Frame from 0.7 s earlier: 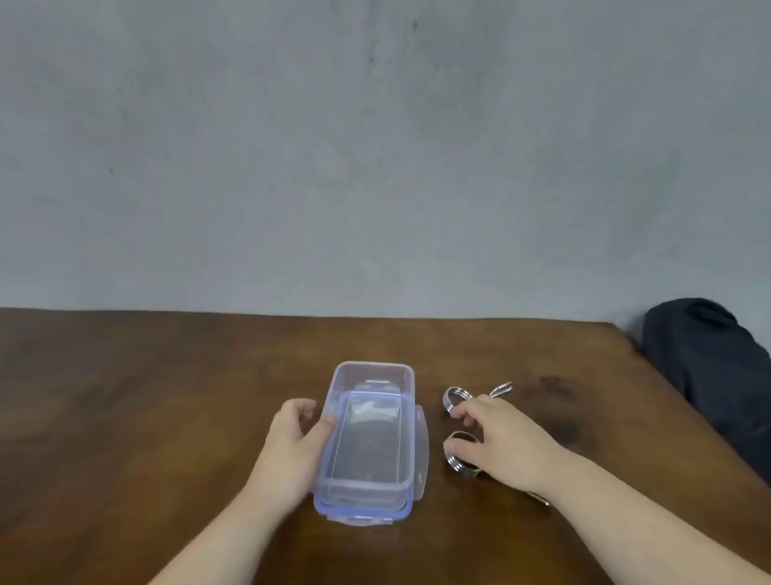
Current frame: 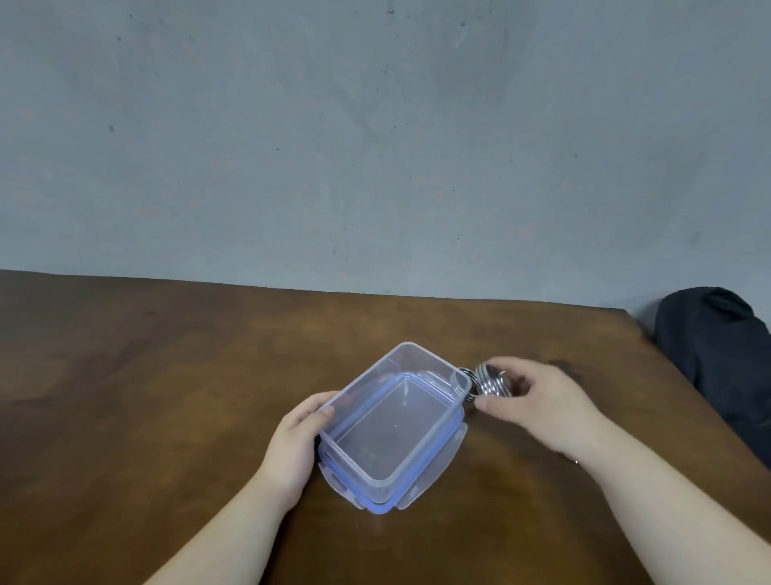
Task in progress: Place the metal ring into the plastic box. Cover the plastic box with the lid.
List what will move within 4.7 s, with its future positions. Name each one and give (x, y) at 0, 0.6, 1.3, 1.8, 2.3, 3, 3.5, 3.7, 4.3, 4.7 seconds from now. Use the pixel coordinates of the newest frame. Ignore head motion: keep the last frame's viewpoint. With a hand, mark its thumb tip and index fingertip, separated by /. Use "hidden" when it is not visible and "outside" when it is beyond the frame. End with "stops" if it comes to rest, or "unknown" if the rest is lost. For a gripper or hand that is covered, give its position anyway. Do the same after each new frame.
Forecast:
clear plastic box: (395, 420) (399, 421) (410, 420) (416, 421) (408, 417) (410, 418) (460, 358) (464, 366) (459, 402) (459, 402)
clear lid with blue rim: (393, 443) (396, 445) (404, 441) (408, 440) (403, 441) (411, 440) (411, 440) (420, 443) (424, 443) (462, 393)
metal spring ring with handles: (492, 381) (363, 433) (367, 428) (367, 428) (367, 428) (367, 428) (416, 359) (422, 366) (419, 402) (419, 402)
metal spring ring with handles: (466, 386) (466, 386) (482, 390) (440, 328) (373, 421) (387, 412) (439, 353) (444, 360) (440, 394) (440, 394)
left hand: (331, 406)/(351, 399) (343, 389)/(363, 386) (341, 387)/(365, 388) (349, 378)/(368, 382) (350, 374)/(367, 384) (347, 369)/(365, 383) (379, 475)/(379, 435) (381, 494)/(389, 484) (346, 351)/(352, 378) (392, 351)/(396, 354)
right hand: (472, 405)/(477, 371) (363, 462)/(359, 426) (481, 415)/(455, 378) (443, 364)/(430, 329) (382, 445)/(378, 416) (397, 468)/(411, 442) (433, 399)/(457, 404) (443, 401)/(466, 404) (487, 351)/(472, 384) (508, 341)/(525, 365)

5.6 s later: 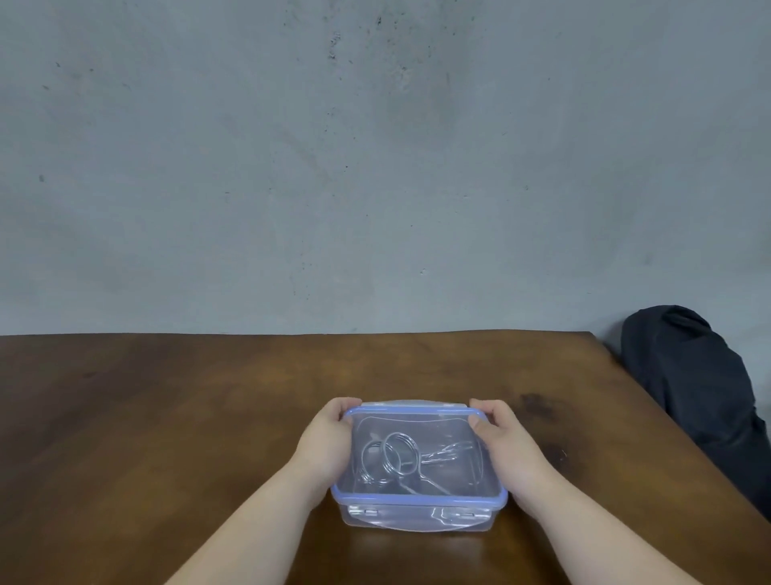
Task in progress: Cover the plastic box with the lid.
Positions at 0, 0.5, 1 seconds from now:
left hand: (355, 420)/(365, 408) (386, 450)/(370, 397) (393, 520)/(398, 405)
right hand: (470, 414)/(466, 409) (456, 420)/(450, 395) (457, 516)/(424, 408)

